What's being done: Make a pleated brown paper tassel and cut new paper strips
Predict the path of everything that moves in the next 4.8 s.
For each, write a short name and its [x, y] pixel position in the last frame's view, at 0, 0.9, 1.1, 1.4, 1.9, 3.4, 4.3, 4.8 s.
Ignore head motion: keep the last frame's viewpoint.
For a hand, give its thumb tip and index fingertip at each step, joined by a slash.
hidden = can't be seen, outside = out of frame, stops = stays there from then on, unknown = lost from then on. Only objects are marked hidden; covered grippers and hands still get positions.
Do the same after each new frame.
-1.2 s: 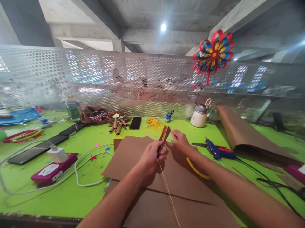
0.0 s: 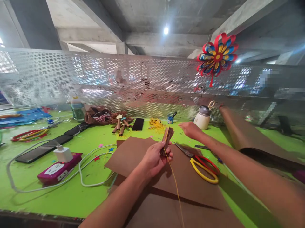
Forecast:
pleated brown paper strip: [167, 139] [159, 137] [161, 137] [162, 139] [167, 142] [163, 142] [166, 140] [160, 140]
long yellow string: [173, 176] [164, 181] [169, 181] [163, 189] [169, 189] [168, 186] [167, 173] [162, 177]
left hand: [166, 142]/[171, 144] [160, 140]/[163, 140] [162, 141]/[165, 141] [164, 143]/[167, 142] [169, 147]/[172, 145] [165, 143]/[168, 144] [169, 143]/[171, 145] [162, 142]/[164, 143]

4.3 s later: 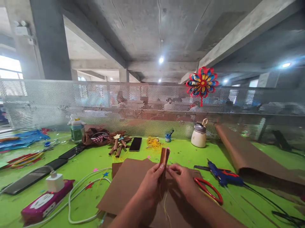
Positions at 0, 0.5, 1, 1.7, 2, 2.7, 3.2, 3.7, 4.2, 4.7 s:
pleated brown paper strip: [163, 162] [158, 162] [160, 166] [163, 166] [164, 167] [166, 169] [168, 170] stops
long yellow string: [165, 201] [160, 207] [160, 216] [162, 218] stops
blue hot glue gun: [223, 176] [223, 176] [223, 176] [222, 172] [222, 173] [191, 167] [193, 174] stops
left hand: [166, 165]/[168, 168] [160, 164]/[162, 165] [161, 167]/[164, 168] [164, 172]/[167, 169] [166, 174]/[169, 171] [168, 174]/[169, 174] [171, 175]/[171, 178] stops
right hand: [166, 170]/[167, 175] [164, 189]/[160, 194] [163, 211]/[165, 217] [234, 178]/[224, 173] [232, 179]/[224, 173] [194, 174]/[190, 179] [195, 183]/[191, 187] [194, 180]/[192, 187] [195, 177]/[195, 186] [195, 179]/[197, 190]

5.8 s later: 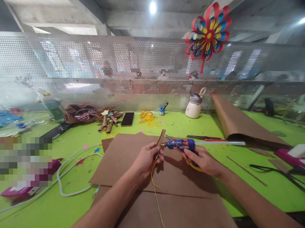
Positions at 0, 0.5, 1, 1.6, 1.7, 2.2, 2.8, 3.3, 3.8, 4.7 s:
blue hot glue gun: [184, 145] [189, 138] [190, 137] [191, 136] [191, 136] [190, 138] [194, 135] [190, 139] [191, 137] [187, 145]
left hand: [162, 148]/[162, 152] [163, 149]/[164, 149] [163, 149]/[165, 148] [163, 149]/[166, 147] [163, 149]/[166, 147] [163, 150]/[167, 148] [163, 149]/[165, 149] [162, 149]/[166, 147] stops
right hand: [185, 150]/[187, 161] [189, 142]/[187, 151] [190, 142]/[191, 153] [190, 140]/[192, 153] [190, 142]/[192, 154] [190, 142]/[193, 154] [193, 140]/[190, 148] [190, 144]/[189, 152] [191, 143]/[188, 151] [188, 150]/[188, 161]

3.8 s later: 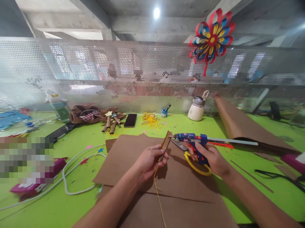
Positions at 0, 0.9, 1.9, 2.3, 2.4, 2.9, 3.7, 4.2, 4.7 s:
long yellow string: [156, 186] [158, 189] [157, 190] [157, 192] stops
blue hot glue gun: [195, 139] [191, 147] [200, 136] [211, 144] [211, 144] [215, 148] stops
left hand: [166, 152]/[169, 150] [164, 153]/[168, 148] [164, 153]/[169, 148] [163, 154]/[167, 150] [163, 154]/[166, 151] [168, 157]/[171, 155] [171, 149]/[169, 156] stops
right hand: [195, 145]/[191, 153] [192, 153]/[191, 164] [197, 140]/[199, 138] [220, 149]/[212, 144] [220, 148]/[212, 143] [166, 140]/[174, 125] [171, 139]/[172, 131] [173, 139]/[172, 134] [168, 143]/[171, 131]

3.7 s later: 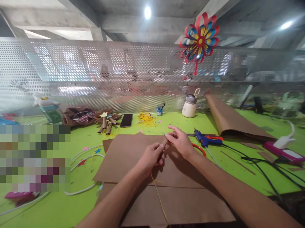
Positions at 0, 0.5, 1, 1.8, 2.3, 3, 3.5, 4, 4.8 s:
pleated brown paper strip: [163, 145] [165, 144] [164, 143] [164, 143] [164, 143] [166, 146] [157, 148] [157, 144] [154, 141]
long yellow string: [155, 186] [155, 186] [155, 185] [155, 183] [158, 185] [181, 186] [174, 186] [172, 187] [169, 183]
left hand: [166, 144]/[165, 151] [167, 146]/[165, 152] [165, 146]/[165, 150] [166, 148]/[164, 151] [161, 143]/[166, 150] [155, 136]/[161, 142] [152, 137]/[156, 138] [157, 139]/[159, 141] [155, 138]/[153, 141]
right hand: [166, 135]/[167, 128] [169, 134]/[167, 131] [164, 139]/[166, 128] [168, 133]/[168, 131] [165, 137]/[168, 128] [161, 141]/[159, 127] [153, 148]/[153, 137] [155, 153]/[156, 141] [159, 154]/[159, 153]

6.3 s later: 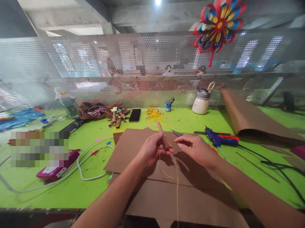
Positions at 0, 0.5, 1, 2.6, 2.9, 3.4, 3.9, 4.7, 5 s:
blue hot glue gun: [218, 139] [218, 139] [218, 139] hidden [195, 137] [191, 138] [191, 138] stops
left hand: [163, 134]/[166, 140] [165, 136]/[165, 140] [165, 136]/[167, 139] [163, 136]/[167, 140] [163, 137]/[167, 140] [167, 138]/[168, 141] [168, 140]/[170, 142] stops
right hand: [179, 145]/[174, 144] [175, 150]/[165, 147] [190, 138]/[185, 137] unknown

